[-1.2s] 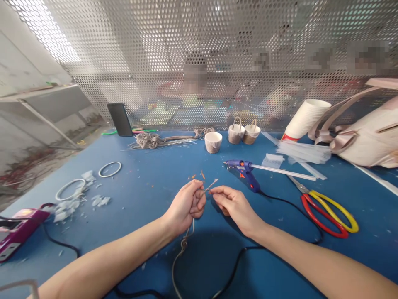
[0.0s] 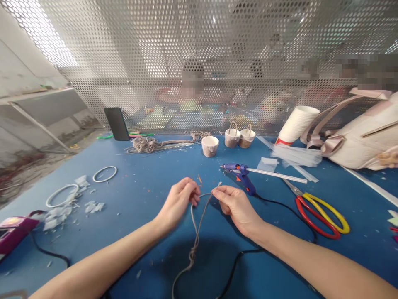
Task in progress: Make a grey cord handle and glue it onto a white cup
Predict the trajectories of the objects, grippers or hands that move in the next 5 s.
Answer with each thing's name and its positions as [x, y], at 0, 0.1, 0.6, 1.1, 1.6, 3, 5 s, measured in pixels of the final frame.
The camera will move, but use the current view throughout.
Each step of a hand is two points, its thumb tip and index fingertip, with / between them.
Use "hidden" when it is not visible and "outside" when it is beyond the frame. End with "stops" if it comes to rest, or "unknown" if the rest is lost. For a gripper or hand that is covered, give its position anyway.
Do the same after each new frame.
grey knotted cord: [196, 239] [198, 240] [202, 250] [200, 264] [199, 265] [178, 240] [177, 237]
black power cable: [230, 277] [230, 277] [230, 277] outside outside [222, 272] [222, 272]
left hand: [196, 184]/[196, 193] [183, 173]/[182, 186] [101, 173]/[97, 177] [42, 209]/[31, 224] [78, 193]/[72, 204] [205, 189]/[200, 196] [206, 185]/[198, 191]
right hand: [212, 190]/[213, 196] [212, 191]/[213, 197] [211, 196]/[212, 201] [212, 201]/[214, 202] [211, 200]/[213, 202] [212, 196]/[206, 196] unknown

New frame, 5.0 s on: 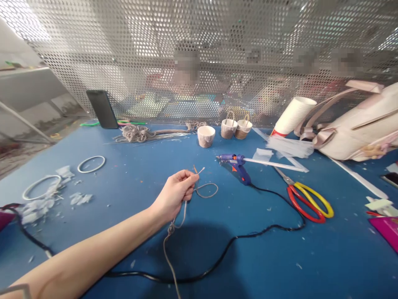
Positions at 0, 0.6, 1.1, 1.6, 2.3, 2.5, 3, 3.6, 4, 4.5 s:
blue hot glue gun: [237, 163] [237, 161] [244, 189] [238, 197] [234, 200] [237, 197] [234, 201] stops
left hand: [201, 175]/[193, 181] [204, 176]/[198, 183] [205, 179]/[200, 184] stops

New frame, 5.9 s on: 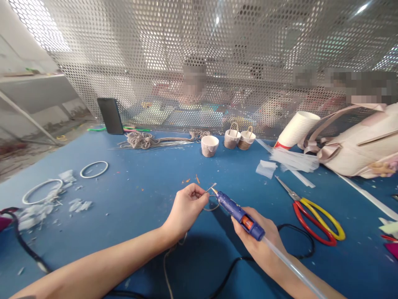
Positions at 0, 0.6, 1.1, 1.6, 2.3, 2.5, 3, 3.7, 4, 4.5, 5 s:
grey knotted cord: [173, 246] [174, 247] [173, 247] [173, 248] [173, 245] [173, 244] [174, 253] [179, 249] [165, 254] [171, 249] [160, 241]
blue hot glue gun: [240, 215] [242, 214] [235, 219] [235, 219] [241, 170] [241, 171] [245, 173] stops
left hand: [210, 193]/[204, 199] [210, 194]/[204, 199] [210, 195]/[205, 200] [210, 195]/[206, 200] [208, 193]/[203, 197] [207, 192]/[202, 197] [215, 197]/[210, 201] [212, 193]/[201, 198] [213, 195]/[204, 203] [212, 195]/[207, 196] [213, 204]/[208, 213]
right hand: [238, 220]/[237, 219] [238, 218]/[238, 218] [235, 223]/[234, 222] [235, 223]/[234, 221] [235, 174]/[238, 179] [237, 180]/[241, 180] [207, 211]/[205, 188] [216, 196]/[216, 201] [217, 195]/[216, 200] [217, 195]/[216, 200] [219, 195]/[220, 197]

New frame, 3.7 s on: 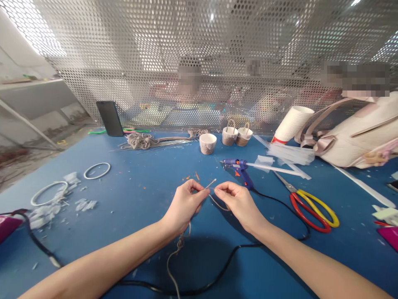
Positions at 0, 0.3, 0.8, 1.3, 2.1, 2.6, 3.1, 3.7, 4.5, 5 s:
grey knotted cord: [181, 240] [168, 245] [173, 240] [163, 233] [188, 227] [193, 226] [149, 254] [184, 231] [199, 218] [194, 223]
left hand: [211, 188]/[201, 193] [212, 189]/[204, 197] [211, 190]/[206, 191] [212, 197]/[208, 206] [211, 192]/[208, 204] [219, 207]/[211, 220] [218, 200]/[210, 215] [216, 193]/[209, 205] [209, 191]/[202, 206] [217, 202]/[209, 211]
right hand: [214, 190]/[215, 195] [215, 189]/[215, 195] [215, 190]/[215, 194] [217, 189]/[219, 191] [218, 199]/[218, 202] [221, 201]/[219, 202] [222, 197]/[220, 204] [218, 196]/[218, 195] [221, 195]/[218, 199] [221, 195]/[221, 197]

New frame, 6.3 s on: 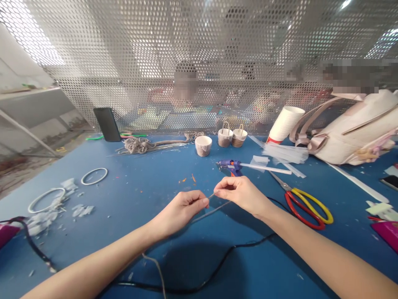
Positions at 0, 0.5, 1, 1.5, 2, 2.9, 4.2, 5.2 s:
grey knotted cord: [193, 222] [207, 208] [193, 221] [195, 221] [193, 220] [206, 214] [206, 214] [182, 227]
left hand: [209, 199]/[205, 213] [207, 199]/[201, 214] [207, 194]/[206, 207] [206, 197]/[203, 201] [208, 196]/[204, 205] [209, 198]/[208, 203] [210, 198]/[206, 207] [210, 197]/[205, 205]

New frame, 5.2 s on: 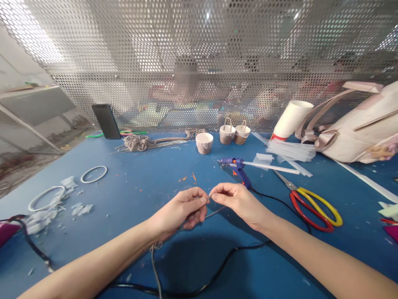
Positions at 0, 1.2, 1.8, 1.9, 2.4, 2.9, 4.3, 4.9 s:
grey knotted cord: [180, 228] [192, 221] [178, 221] [179, 223] [180, 224] [182, 222] [186, 231] [157, 243]
red and yellow scissors: [303, 199] [303, 199] [303, 199] [299, 195] [313, 205] [278, 235] [225, 216] [234, 207]
left hand: [210, 197]/[205, 205] [205, 199]/[202, 200] [201, 188]/[197, 195] [201, 187]/[198, 194] [203, 190]/[199, 197] [206, 193]/[201, 198] [205, 193]/[198, 197] [202, 189]/[195, 192]
right hand: [210, 197]/[209, 199] [209, 200]/[208, 205] [263, 208]/[255, 201] [298, 210]/[291, 204] [318, 209]/[320, 215] [259, 247]/[261, 235] [218, 229]/[226, 223] [223, 213]/[232, 211]

